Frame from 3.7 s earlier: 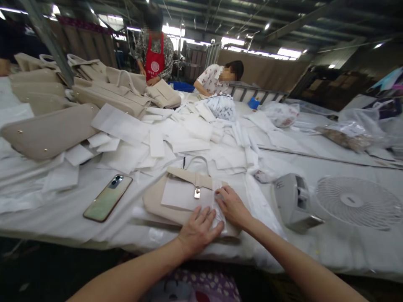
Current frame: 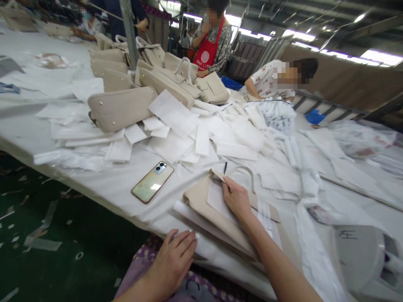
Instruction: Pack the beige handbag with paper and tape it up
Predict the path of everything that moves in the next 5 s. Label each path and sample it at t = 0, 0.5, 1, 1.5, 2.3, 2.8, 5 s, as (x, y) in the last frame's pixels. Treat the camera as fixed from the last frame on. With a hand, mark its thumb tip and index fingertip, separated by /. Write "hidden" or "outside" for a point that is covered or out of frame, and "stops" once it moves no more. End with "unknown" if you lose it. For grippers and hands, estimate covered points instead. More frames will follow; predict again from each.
translucent white paper strip: hidden hidden (231, 166) (227, 162) (234, 160) (223, 188) hidden
left hand: (189, 254)/(200, 241) (217, 235)/(224, 218) (232, 213)/(226, 187) (232, 212)/(227, 187) unknown
right hand: (225, 183)/(222, 180) (222, 187)/(218, 179) (229, 159)/(232, 166) (228, 152)/(226, 157) (243, 146)/(249, 141) (230, 202)/(244, 186) unknown

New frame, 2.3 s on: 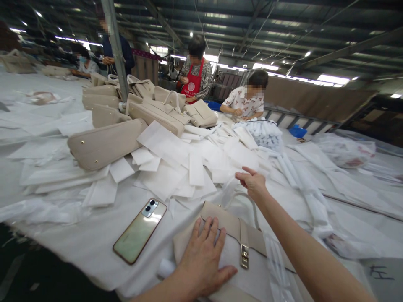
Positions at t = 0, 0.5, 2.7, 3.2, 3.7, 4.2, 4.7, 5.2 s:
beige handbag with gold clasp: (241, 267) (243, 269) hidden (252, 294) (249, 288) (247, 289) (247, 290) (246, 292)
translucent white paper strip: (229, 191) (223, 234) hidden (215, 246) (212, 242) (211, 251) (208, 259) (202, 280)
right hand: (236, 174)/(241, 167) (233, 258)/(246, 229) unknown

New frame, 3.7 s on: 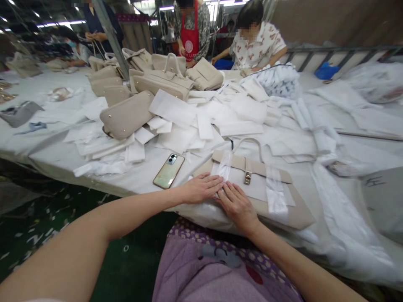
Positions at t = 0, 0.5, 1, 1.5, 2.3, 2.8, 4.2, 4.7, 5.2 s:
beige handbag with gold clasp: (252, 190) (251, 190) (251, 191) (250, 192) (250, 195) (254, 195) (246, 197) (241, 196) (245, 197)
translucent white paper strip: (224, 168) (222, 171) (221, 175) (217, 182) (220, 178) (226, 174) (228, 177) (224, 178) (228, 178)
left hand: (215, 196)/(223, 186) (214, 196)/(224, 187) (213, 196)/(223, 188) (212, 196)/(223, 188) (208, 203)/(212, 202) (219, 187)/(216, 193) (220, 207)/(232, 196) (216, 207)/(227, 196) (218, 205)/(233, 196)
right hand: (219, 199)/(217, 191) (223, 223)/(212, 216) (211, 220)/(202, 216) (214, 229)/(202, 226) (224, 183)/(217, 185) (228, 179)/(224, 181) outside/(388, 195) outside unknown

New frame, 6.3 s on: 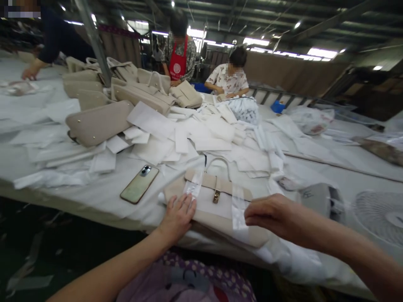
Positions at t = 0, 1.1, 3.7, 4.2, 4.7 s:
beige handbag with gold clasp: (214, 207) (211, 200) (195, 175) (195, 175) (225, 212)
white foam sheet: (181, 139) (181, 139) (181, 139) (186, 139) (201, 171)
translucent white paper strip: (194, 185) (194, 183) (194, 216) stops
left hand: (193, 221)/(197, 201) (193, 212)/(197, 200) (180, 145)/(175, 144) (187, 145)/(180, 138) (188, 179)/(195, 167)

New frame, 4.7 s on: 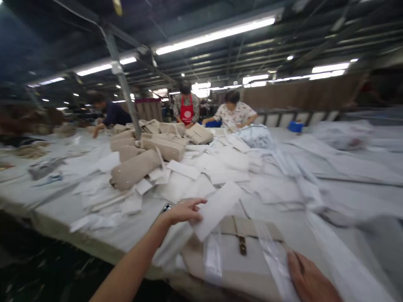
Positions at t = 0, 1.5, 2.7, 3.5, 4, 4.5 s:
beige handbag with gold clasp: (242, 258) (263, 283) (251, 275) (249, 275) (249, 276) (239, 269)
white foam sheet: (216, 210) (231, 254) (242, 257) (251, 257) (271, 260) (264, 257)
left hand: (202, 219)/(209, 206) (240, 270)/(248, 253) (272, 279)/(270, 257) (273, 284)/(264, 255) (261, 272)/(253, 248) (210, 231)/(210, 227)
right hand: (284, 252)/(283, 250) (275, 257)/(289, 271) (289, 256)/(287, 260) (289, 257)/(286, 253) (307, 255)/(304, 248) (245, 240)/(244, 236)

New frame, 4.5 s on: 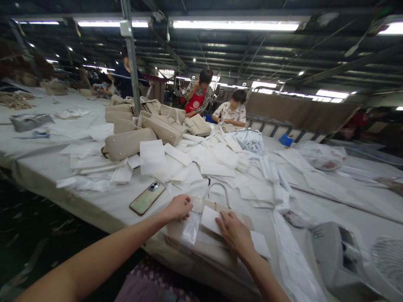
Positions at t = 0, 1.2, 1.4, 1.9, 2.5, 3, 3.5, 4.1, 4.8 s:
beige handbag with gold clasp: (211, 235) (215, 237) (219, 226) (219, 236) (217, 232) (215, 237) stops
white foam sheet: (232, 231) (228, 233) (226, 235) (227, 232) (214, 227) stops
left hand: (192, 206)/(192, 204) (199, 215)/(192, 214) (206, 216)/(196, 216) (198, 209)/(197, 215) (184, 214)/(186, 215) (190, 215)/(182, 219) (189, 215)/(181, 219) (188, 215)/(181, 220) (179, 208)/(177, 209)
right hand: (220, 217)/(220, 214) (221, 221)/(221, 222) (224, 224)/(222, 222) (204, 213)/(205, 217) (207, 234)/(206, 217) (202, 234)/(204, 218) (247, 217)/(248, 211) (228, 205)/(231, 214) (277, 238)/(263, 241)

